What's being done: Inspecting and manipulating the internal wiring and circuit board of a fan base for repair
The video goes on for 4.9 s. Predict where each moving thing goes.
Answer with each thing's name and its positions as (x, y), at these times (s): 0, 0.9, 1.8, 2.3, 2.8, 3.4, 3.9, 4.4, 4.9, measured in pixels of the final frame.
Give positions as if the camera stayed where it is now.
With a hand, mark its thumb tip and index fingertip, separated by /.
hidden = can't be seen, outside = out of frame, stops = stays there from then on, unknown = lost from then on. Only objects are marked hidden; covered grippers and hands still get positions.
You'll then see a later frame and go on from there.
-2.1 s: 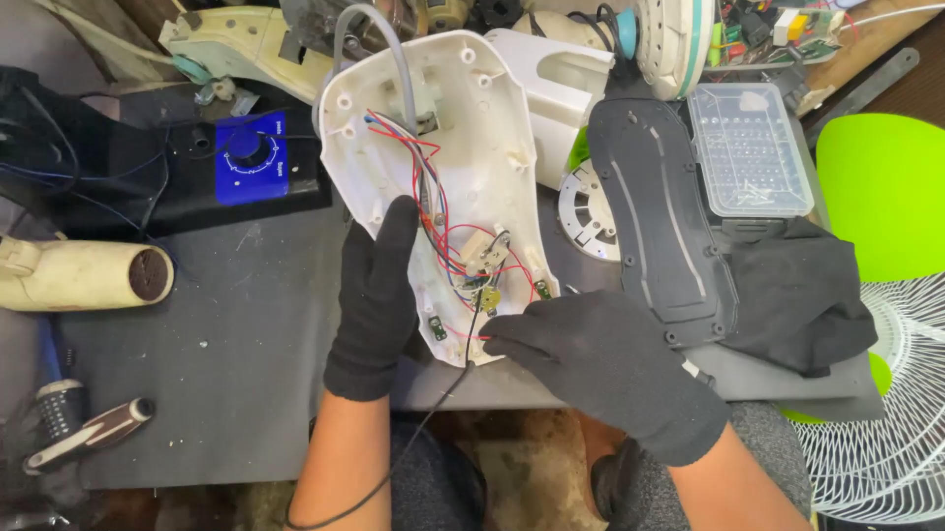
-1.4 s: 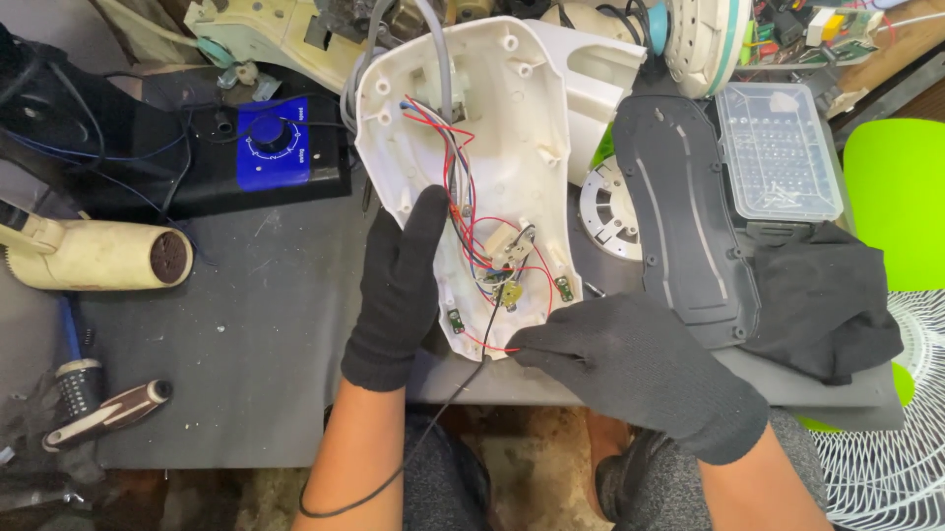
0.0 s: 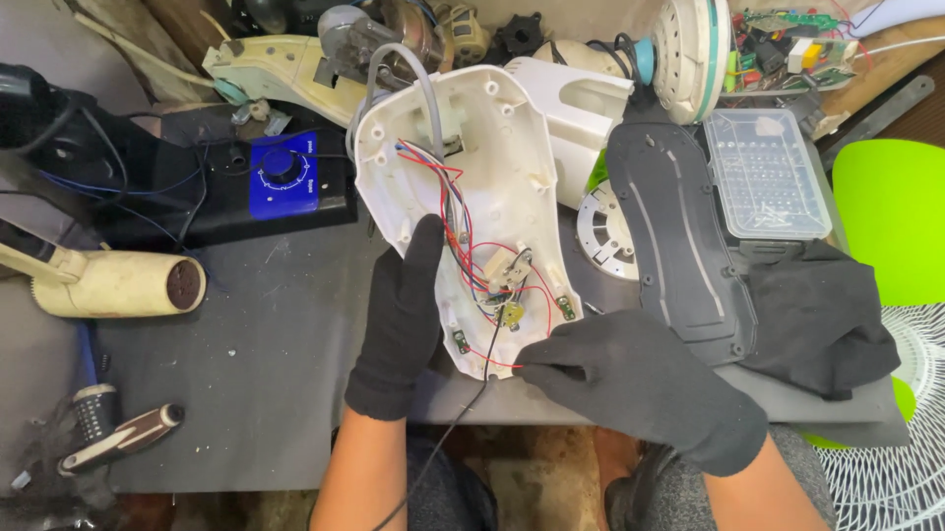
thin red wire: (549, 322) (543, 337) (553, 300) (576, 325) (519, 325) (542, 304) (539, 305) (542, 299) (538, 340)
left hand: (435, 225)/(450, 206) (430, 236)/(431, 270) (429, 245)/(430, 244) (431, 230)/(438, 267) (432, 231)/(437, 256) (444, 261)/(430, 223) (442, 244)/(442, 240) (450, 255)/(438, 217) (438, 267)/(441, 232)
right hand: (528, 371)/(522, 370) (546, 356)/(561, 384) (534, 354)/(517, 347) (605, 274)/(582, 277) (526, 325)/(526, 325) (503, 335)/(510, 346) (493, 347)/(512, 356) (493, 353)/(492, 342) (512, 377)/(511, 337)

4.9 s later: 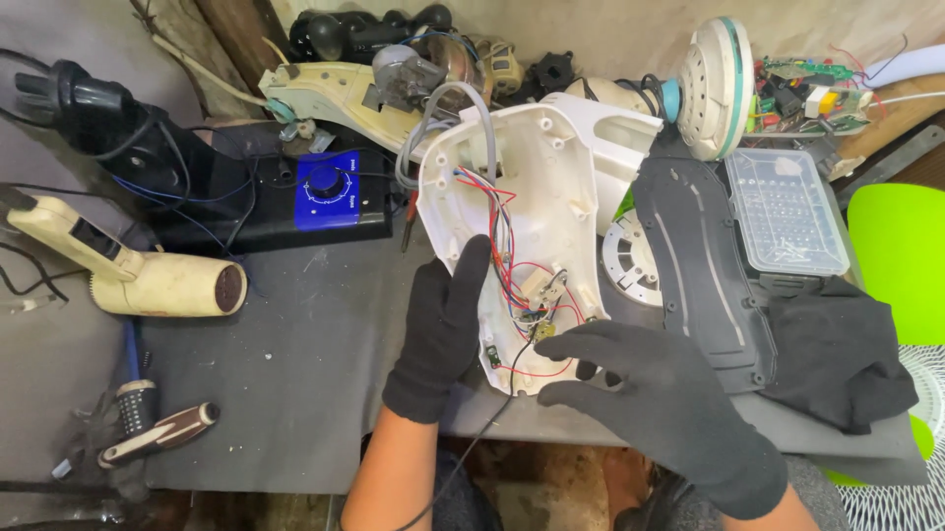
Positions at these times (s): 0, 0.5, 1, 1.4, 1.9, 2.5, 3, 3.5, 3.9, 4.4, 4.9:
white plastic fan base: (514, 240) (507, 232) (506, 239) (513, 246) (511, 243) (508, 240) (505, 235) (492, 242) stops
thin red wire: (570, 358) (565, 373) (567, 373) (580, 359) (572, 368) (574, 366) (575, 369) (556, 372) (565, 362) (564, 360) (556, 358)
knotted red wires: (495, 195) (498, 198) (508, 208) (544, 233) (534, 235) (540, 245) (538, 245) (521, 257) (528, 268) (539, 264) (530, 268)
left hand: (468, 284)/(477, 252) (483, 275)/(480, 244) (474, 284)/(479, 251) (485, 283)/(478, 252) (464, 287)/(474, 256) (466, 285)/(472, 255) (464, 284)/(476, 254) (455, 249)/(451, 299) (457, 249)/(458, 291) (456, 253)/(453, 282) (455, 243)/(462, 272)
right hand: (543, 393)/(544, 354) (500, 222)/(509, 174) (509, 208)/(504, 198) (565, 256)/(554, 242) (563, 271)/(533, 253) (578, 278)/(542, 267) (582, 280)/(532, 266) (545, 288)/(514, 275) (559, 301)/(525, 289) (560, 292)/(550, 276) (556, 298)/(536, 284)

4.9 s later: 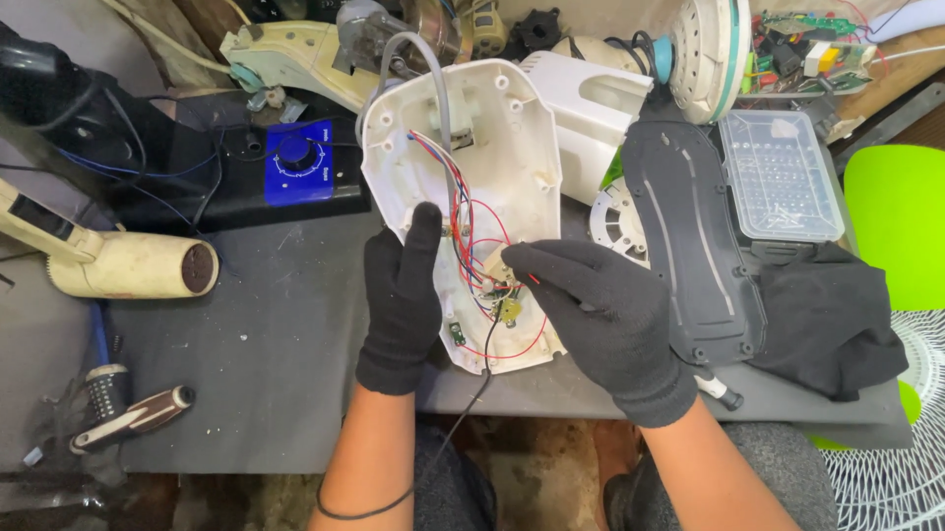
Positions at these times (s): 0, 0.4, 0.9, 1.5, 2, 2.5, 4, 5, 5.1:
thin red wire: (539, 333) (540, 330) (532, 351) (523, 361) (515, 361) (519, 360) (516, 361) (507, 354) (506, 355)
knotted red wires: (508, 240) (505, 240) (490, 201) (439, 187) (448, 195) (456, 186) (451, 185) (450, 196) (450, 196)
left hand: (430, 215)/(440, 246) (432, 211)/(454, 213) (443, 216)/(452, 206) (448, 224)/(422, 287) (448, 248)/(446, 222) (450, 230)/(443, 285) (454, 222)/(439, 280) stops
right hand: (536, 271)/(514, 257) (530, 274)/(510, 259) (519, 271)/(517, 241) (453, 215)/(453, 174) (456, 213)/(467, 205) (472, 204)/(474, 192) (481, 225)/(485, 183) (473, 262)/(466, 251) (475, 263)/(468, 254)

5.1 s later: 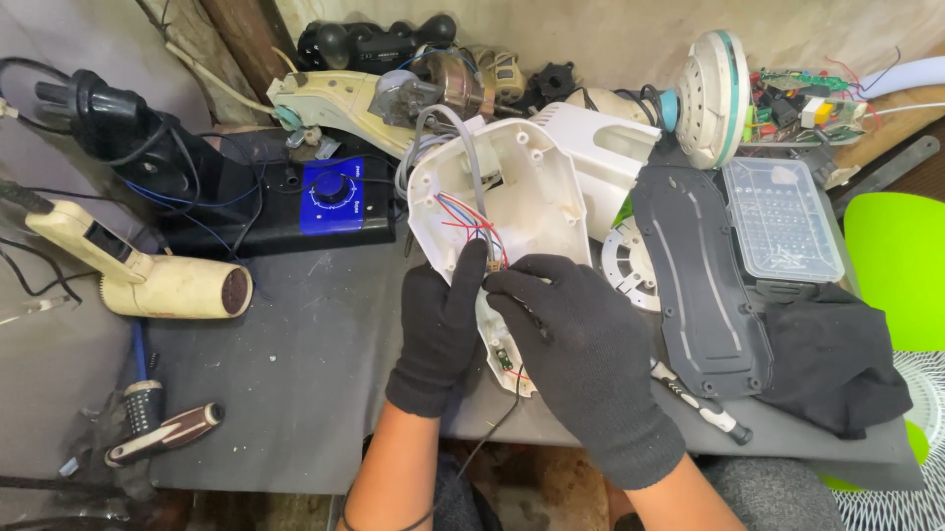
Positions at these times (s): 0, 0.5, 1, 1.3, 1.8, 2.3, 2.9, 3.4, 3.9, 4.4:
white plastic fan base: (502, 243) (498, 221) (498, 222) (496, 218) (498, 221) (495, 203) (498, 200) (501, 224) (511, 248) (507, 249)
thin red wire: (524, 378) (527, 381) (521, 384) hidden hidden hidden hidden hidden (583, 364) (573, 377)
knotted red wires: (480, 229) (472, 223) (471, 232) (465, 231) (466, 233) (460, 220) (463, 234) (500, 245) (576, 295) (491, 266)
left hand: (480, 251)/(463, 302) (473, 255)/(456, 313) (469, 261)/(463, 315) (466, 274)/(460, 250) (465, 264)/(461, 309) (463, 264)/(466, 305) (470, 264)/(477, 284) (483, 276)/(487, 279) (469, 263)/(474, 297) (467, 259)/(452, 312)
right hand: (501, 290)/(494, 281) (494, 239)/(503, 232) (513, 251)/(492, 234) (501, 260)/(482, 232) (484, 259)/(485, 240) (452, 234)/(467, 253) (467, 247)/(472, 255) (496, 256)/(495, 245) (576, 298)/(562, 292) (561, 315)/(549, 303)

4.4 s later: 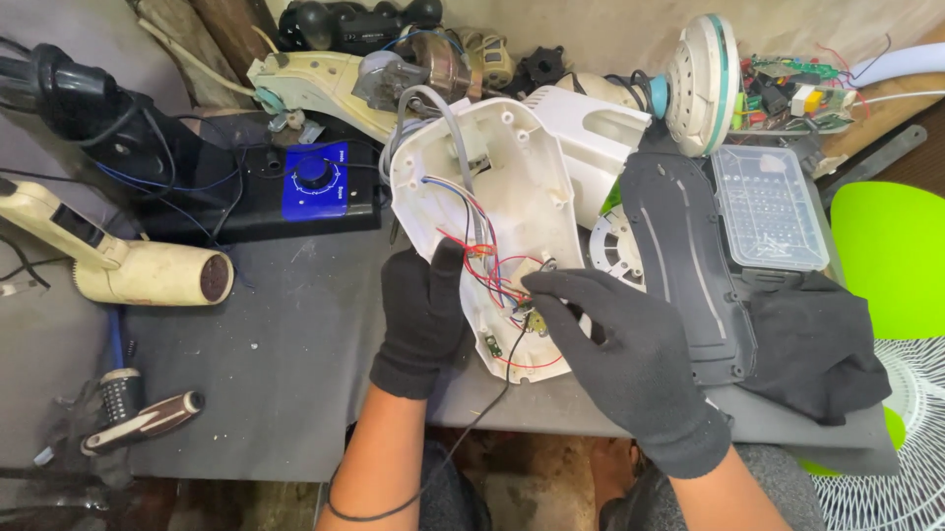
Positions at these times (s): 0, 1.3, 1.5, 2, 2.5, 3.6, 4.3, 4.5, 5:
white plastic fan base: (492, 233) (477, 222) (477, 220) (483, 221) (489, 221) (481, 223) (483, 216) (478, 219) (471, 217)
thin red wire: (557, 361) (561, 336) (563, 336) (566, 336) (568, 321) (587, 325) (598, 318) (607, 316) (605, 313)
knotted red wires: (475, 251) (431, 227) (431, 226) (450, 225) (461, 225) (445, 223) (445, 225) (440, 227) (433, 226)
left hand: (451, 243)/(436, 296) (430, 253)/(427, 225) (422, 254)/(422, 232) (439, 236)/(443, 276) (445, 240)/(436, 288) (436, 236)/(434, 284) (441, 250)/(443, 220) (440, 256)/(437, 226) (431, 254)/(429, 226)
right hand: (543, 298)/(531, 287) (643, 315)/(638, 302) (626, 322)/(627, 307) (585, 354)/(577, 343) (531, 371)/(524, 358) (618, 314)/(587, 306) (630, 316)/(610, 291) (641, 308)/(604, 288) (616, 321)/(604, 294)

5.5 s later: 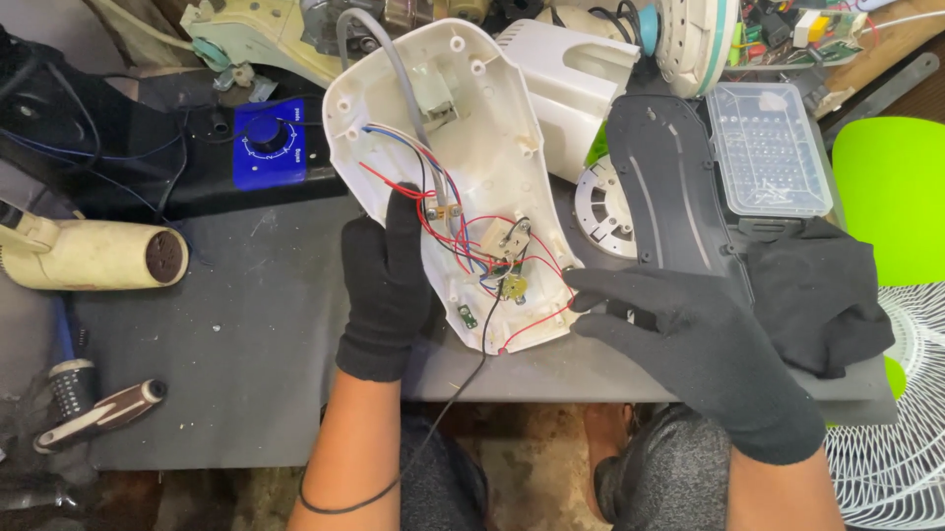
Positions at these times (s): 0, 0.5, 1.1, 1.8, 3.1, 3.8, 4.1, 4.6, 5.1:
thin red wire: (567, 302) (558, 286) (554, 283) (556, 279) (541, 287) (536, 287) (538, 288) (550, 283) (549, 283)
left hand: (412, 223)/(402, 190) (409, 200)/(396, 257) (411, 200)/(395, 266) (415, 197)/(394, 266) (409, 206)/(409, 243) (417, 207)/(424, 213) (414, 202)/(405, 256) (411, 202)/(421, 230) (412, 193)/(396, 261)
right hand: (591, 323)/(571, 277) (519, 362)/(516, 338) (507, 331)/(505, 322) (514, 320)/(507, 322) (563, 319)/(536, 309) (563, 321)/(533, 313) (563, 319)/(534, 313) (514, 322)/(505, 311) (508, 327)/(500, 311)

